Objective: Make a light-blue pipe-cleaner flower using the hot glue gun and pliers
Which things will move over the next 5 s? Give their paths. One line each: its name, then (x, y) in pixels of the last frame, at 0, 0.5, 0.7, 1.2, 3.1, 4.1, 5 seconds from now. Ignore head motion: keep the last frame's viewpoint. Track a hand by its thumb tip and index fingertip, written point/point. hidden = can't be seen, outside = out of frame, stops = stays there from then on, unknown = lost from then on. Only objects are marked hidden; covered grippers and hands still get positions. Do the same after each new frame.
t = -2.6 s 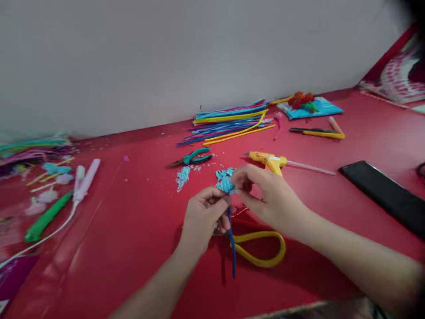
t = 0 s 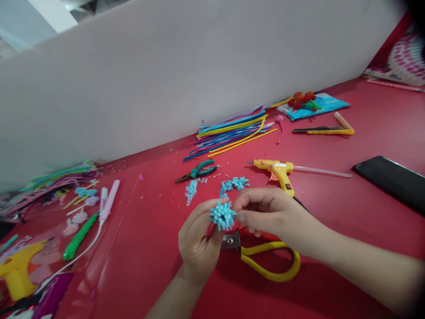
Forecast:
light-blue pipe-cleaner flower with dark blue stem: (223, 215) (223, 214) (223, 215) (223, 214) (201, 186) (208, 189) (234, 201)
yellow hot glue gun: (277, 168) (277, 168) (277, 168) (277, 168) (271, 169) (255, 196) (254, 200)
left hand: (224, 218)/(231, 213) (225, 218)/(231, 212) (224, 217)/(226, 207) (225, 218)/(227, 208) (209, 195)/(213, 195) (212, 197)/(214, 201) (242, 210)/(241, 222)
right hand: (235, 217)/(237, 223) (234, 217)/(237, 221) (235, 216)/(236, 218) (233, 215)/(236, 219) (273, 174)/(292, 179) (246, 205)/(249, 207) (246, 209)/(252, 198)

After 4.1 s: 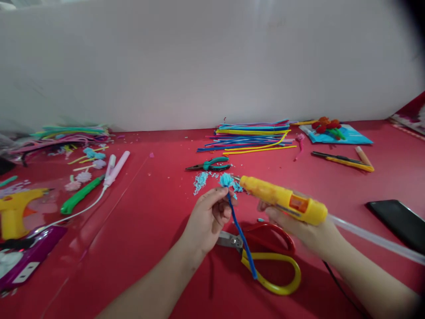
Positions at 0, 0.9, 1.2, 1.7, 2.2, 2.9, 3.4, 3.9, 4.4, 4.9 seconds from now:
light-blue pipe-cleaner flower with dark blue stem: (226, 183) (252, 202) (242, 192) (226, 182) (226, 181) (225, 181) (224, 181) (218, 178) stops
yellow hot glue gun: (287, 200) (283, 203) (294, 202) (282, 214) (280, 213) (279, 214) (275, 212) (278, 189) (280, 177) (279, 177)
left hand: (229, 191)/(230, 196) (259, 212)/(254, 223) (248, 203)/(243, 212) (231, 190)/(229, 200) (230, 191)/(229, 202) (230, 191)/(228, 201) (229, 190)/(228, 200) (224, 186)/(224, 192) (227, 188)/(225, 192) (228, 188)/(226, 195)
right hand: (265, 208)/(265, 211) (262, 211)/(273, 203) (267, 206)/(275, 207) (260, 219)/(271, 228) (258, 217)/(269, 225) stops

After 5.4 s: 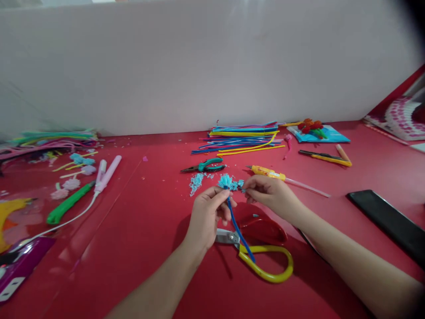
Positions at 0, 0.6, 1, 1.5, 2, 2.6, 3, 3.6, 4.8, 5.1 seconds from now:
light-blue pipe-cleaner flower with dark blue stem: (225, 183) (238, 191) (240, 193) (236, 195) (235, 203) (248, 199) (239, 195) stops
small light-blue pipe-cleaner petal: (241, 186) (248, 197) hidden hidden hidden hidden hidden hidden hidden hidden
left hand: (230, 191)/(228, 200) (242, 202)/(238, 212) (242, 205)/(239, 216) (234, 205)/(241, 208) (232, 207)/(240, 204) (246, 208)/(243, 190) (238, 203)/(235, 189) (240, 204)/(236, 190) stops
right hand: (249, 191)/(243, 191) (255, 202)/(253, 204) (256, 200)/(254, 204) (258, 200)/(258, 202) (248, 222)/(252, 187) (255, 214)/(248, 190) (256, 199)/(255, 201) stops

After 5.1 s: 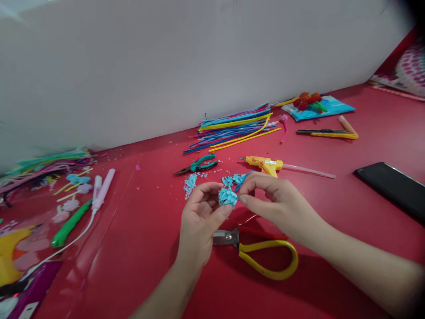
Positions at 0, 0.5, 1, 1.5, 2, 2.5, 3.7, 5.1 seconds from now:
light-blue pipe-cleaner flower with dark blue stem: (228, 198) (217, 190) (208, 186) (213, 189) (213, 188) (212, 189) (212, 188) (204, 183)
yellow hot glue gun: (267, 164) (267, 167) (268, 159) (277, 156) (274, 196) (273, 198) (274, 197) (272, 163)
left hand: (232, 206)/(222, 188) (214, 197)/(210, 183) (202, 189)/(203, 182) (206, 189)/(208, 187) (206, 188)/(206, 188) (205, 187)/(206, 188) (204, 187)/(207, 189) (196, 184)/(194, 189)
right hand: (243, 198)/(246, 204) (263, 180)/(280, 187) (266, 166)/(273, 170) (277, 188)/(270, 186) (264, 215)/(266, 219) (263, 217)/(254, 217) (266, 216)/(255, 213) (269, 169)/(280, 180)

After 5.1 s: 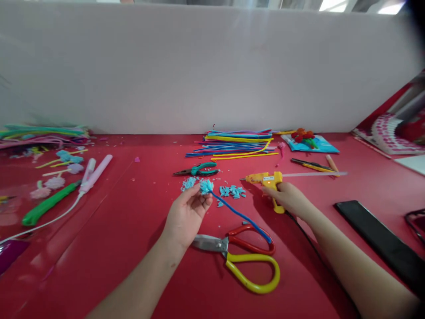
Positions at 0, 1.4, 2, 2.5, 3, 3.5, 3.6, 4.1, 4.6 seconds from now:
light-blue pipe-cleaner flower with dark blue stem: (207, 187) (227, 206) (232, 214) (233, 213) (231, 203) stops
small light-blue pipe-cleaner petal: (220, 204) (248, 194) (235, 216) hidden hidden hidden hidden hidden hidden
left hand: (199, 186)/(197, 190) (222, 201)/(225, 203) (231, 210)/(236, 211) (232, 208)/(235, 210) (231, 212)/(228, 199) (232, 212)/(229, 201) (234, 213)/(230, 202) (232, 211)/(229, 202) (232, 209)/(228, 201)
right hand: (264, 187)/(272, 199) (253, 194)/(254, 195) (242, 217)/(240, 222) (243, 220)/(237, 220) (244, 212)/(246, 217) (246, 212)/(244, 216) (246, 212)/(245, 216) (244, 209)/(242, 213) (241, 209)/(241, 214)

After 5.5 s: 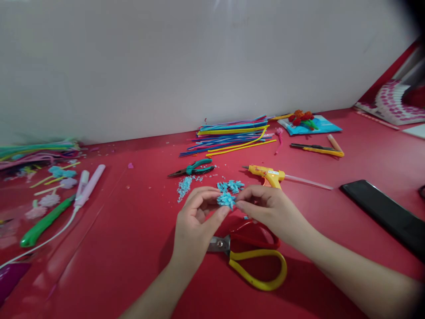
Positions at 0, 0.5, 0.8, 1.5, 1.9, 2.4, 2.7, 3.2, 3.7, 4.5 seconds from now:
light-blue pipe-cleaner flower with dark blue stem: (226, 200) (226, 202) (226, 201) (227, 201) (221, 196) (232, 208) (230, 209) (233, 214) (230, 210) (226, 204)
left hand: (227, 206)/(222, 199) (227, 207)/(224, 201) (227, 207)/(223, 200) (227, 207)/(222, 200) (224, 202)/(215, 195) (235, 217)/(228, 203) (236, 219)/(231, 204) (241, 222)/(239, 210) (236, 219)/(230, 202) (227, 212)/(227, 197)
right hand: (237, 204)/(237, 208) (238, 204)/(240, 210) (237, 204)/(238, 209) (237, 203)/(239, 210) (240, 201)/(233, 195) (242, 203)/(232, 205) (252, 201)/(237, 197) (242, 207)/(239, 212) (249, 198)/(237, 198) (240, 201)/(234, 205)

